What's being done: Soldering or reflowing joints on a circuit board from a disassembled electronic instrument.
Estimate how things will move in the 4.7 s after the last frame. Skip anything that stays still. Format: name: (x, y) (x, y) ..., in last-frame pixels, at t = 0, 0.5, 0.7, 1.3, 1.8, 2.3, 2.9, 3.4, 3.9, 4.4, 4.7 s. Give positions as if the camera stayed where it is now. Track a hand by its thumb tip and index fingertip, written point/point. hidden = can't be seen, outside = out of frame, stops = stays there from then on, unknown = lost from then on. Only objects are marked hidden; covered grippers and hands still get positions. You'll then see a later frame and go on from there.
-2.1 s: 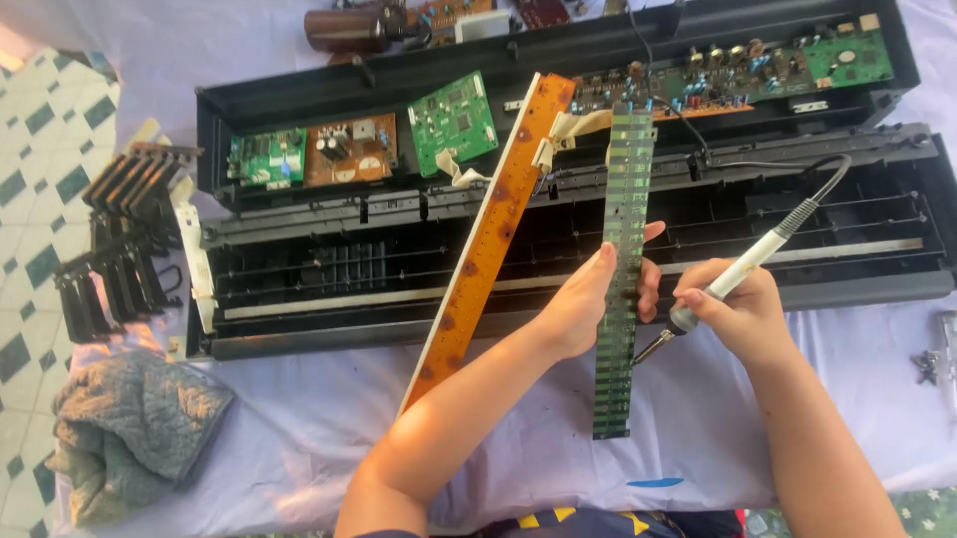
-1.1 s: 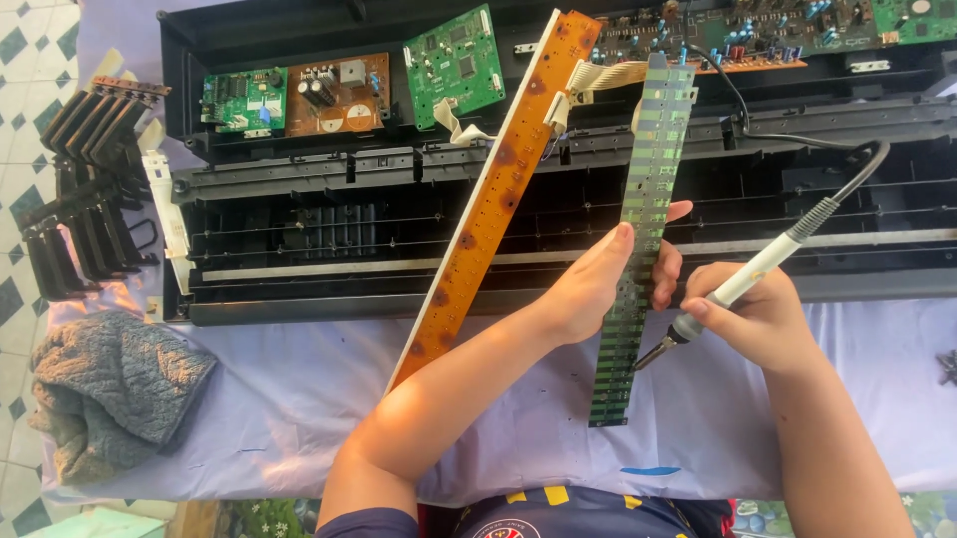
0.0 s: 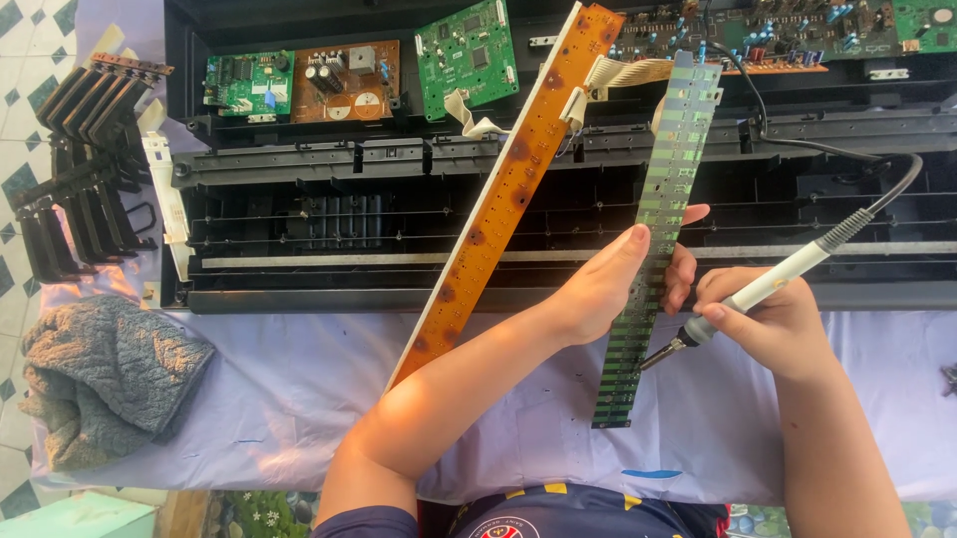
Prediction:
long green circuit board strip: (653, 242) (654, 260) (655, 263) (650, 271) (651, 274) stops
white and grey soldering iron: (764, 284) (757, 287) (757, 292) (753, 287) (754, 288) (752, 290) (751, 289) (754, 288) (756, 290) (757, 288) (748, 296)

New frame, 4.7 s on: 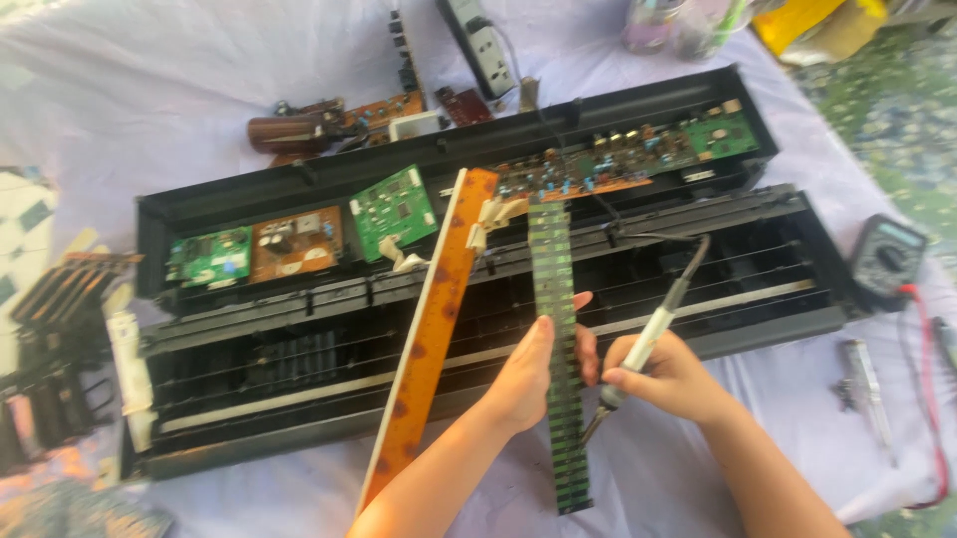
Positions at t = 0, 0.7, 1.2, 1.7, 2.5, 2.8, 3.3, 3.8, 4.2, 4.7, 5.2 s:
long green circuit board strip: (559, 356) (554, 342) stops
right hand: (603, 375)/(605, 382) (615, 362)/(614, 373) (613, 368)/(618, 381) (617, 365)/(620, 377) (610, 371)/(616, 382) (611, 374)/(616, 386) (607, 379)/(618, 393) stops

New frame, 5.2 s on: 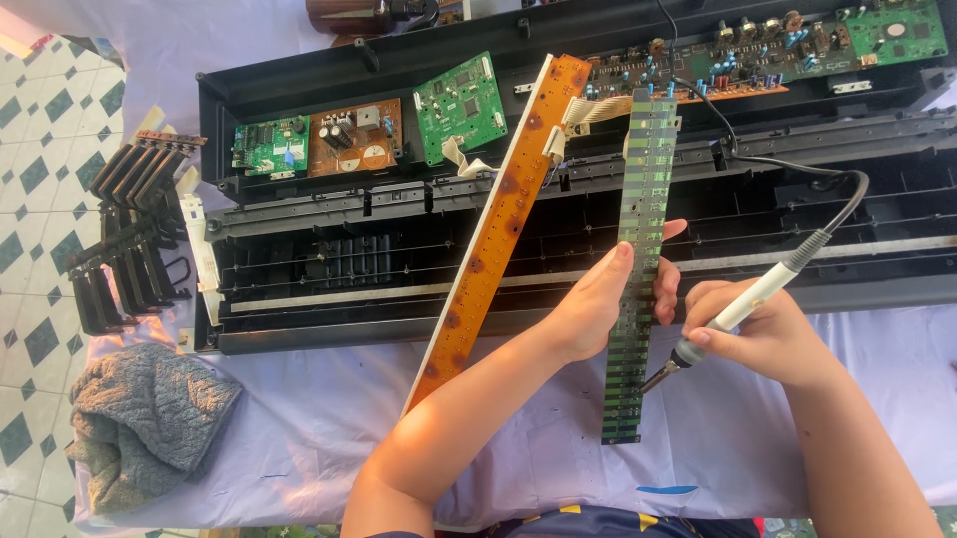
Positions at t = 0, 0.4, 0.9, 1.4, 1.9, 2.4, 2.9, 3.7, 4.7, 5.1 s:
white and grey soldering iron: (742, 305) (734, 309) (736, 307) (730, 318) (733, 321) (729, 327) stops
right hand: (689, 334)/(692, 342) (680, 342)/(686, 346) (683, 339)/(689, 345) (677, 349)/(690, 359) (679, 357)/(696, 366) (676, 369)/(687, 370) (677, 373)/(684, 373) (678, 361)/(689, 369) (679, 363)/(691, 369) (677, 369)/(685, 372)

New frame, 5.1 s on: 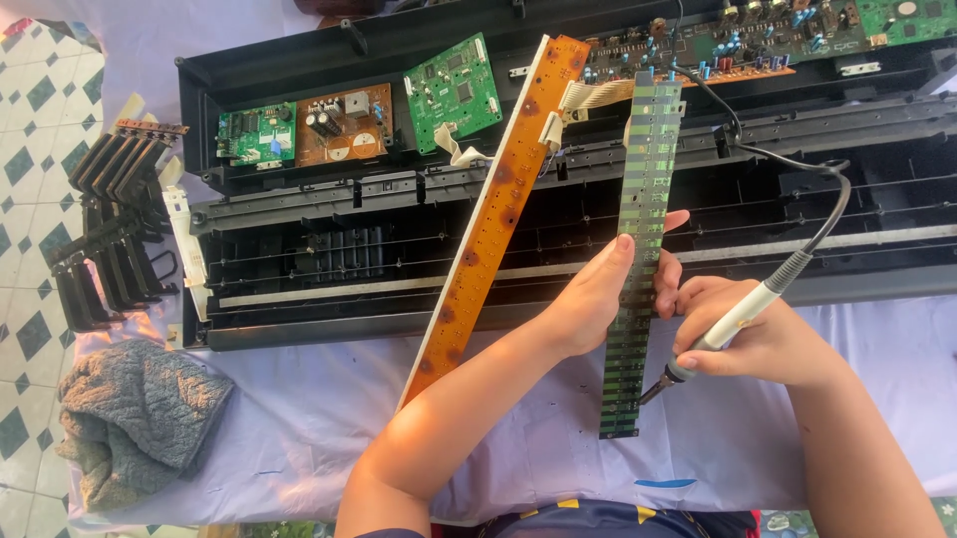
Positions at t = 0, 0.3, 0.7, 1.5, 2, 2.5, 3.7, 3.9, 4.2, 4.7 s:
white and grey soldering iron: (731, 323) (732, 324) (739, 316) (728, 320) (756, 306) (822, 252) (828, 226) (826, 226) (822, 230) (827, 218)
right hand: (677, 365)/(686, 367) (677, 363)/(687, 366) (680, 356)/(694, 363) (672, 361)/(687, 366) (709, 338)/(702, 335) (814, 250)/(799, 227) (811, 223)/(807, 204) (810, 224)/(808, 204) (796, 226)/(796, 208) (802, 214)/(808, 195)

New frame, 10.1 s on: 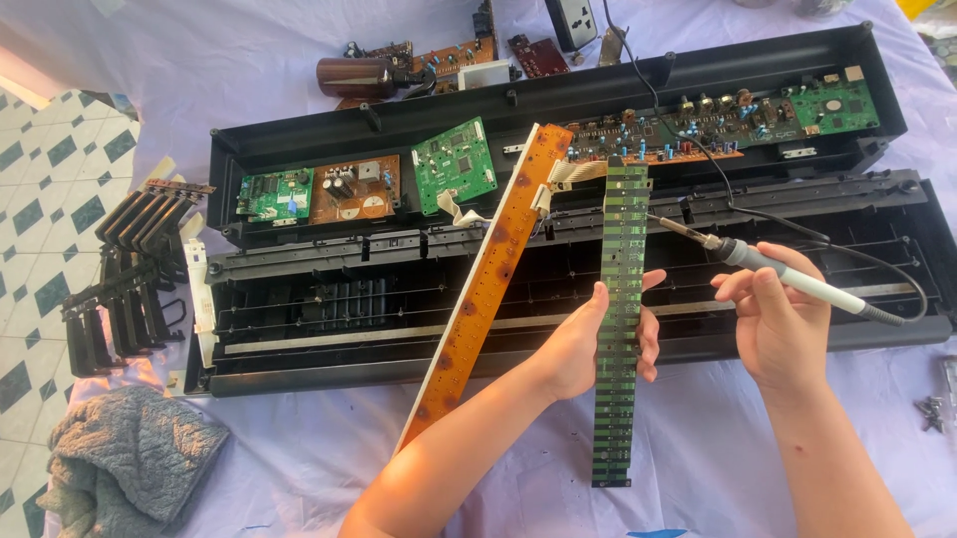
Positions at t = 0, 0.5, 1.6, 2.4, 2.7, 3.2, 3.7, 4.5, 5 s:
white and grey soldering iron: (775, 267) (778, 279) (780, 284) (779, 287) (781, 287) (783, 283) (782, 284) stops
right hand: (763, 270)/(762, 250) (761, 275)/(758, 262) (764, 282)/(757, 268) (764, 283)/(756, 273) (767, 284)/(758, 273) (766, 281)/(764, 269) (767, 283)/(761, 270) (768, 281)/(756, 274) (763, 281)/(747, 282)

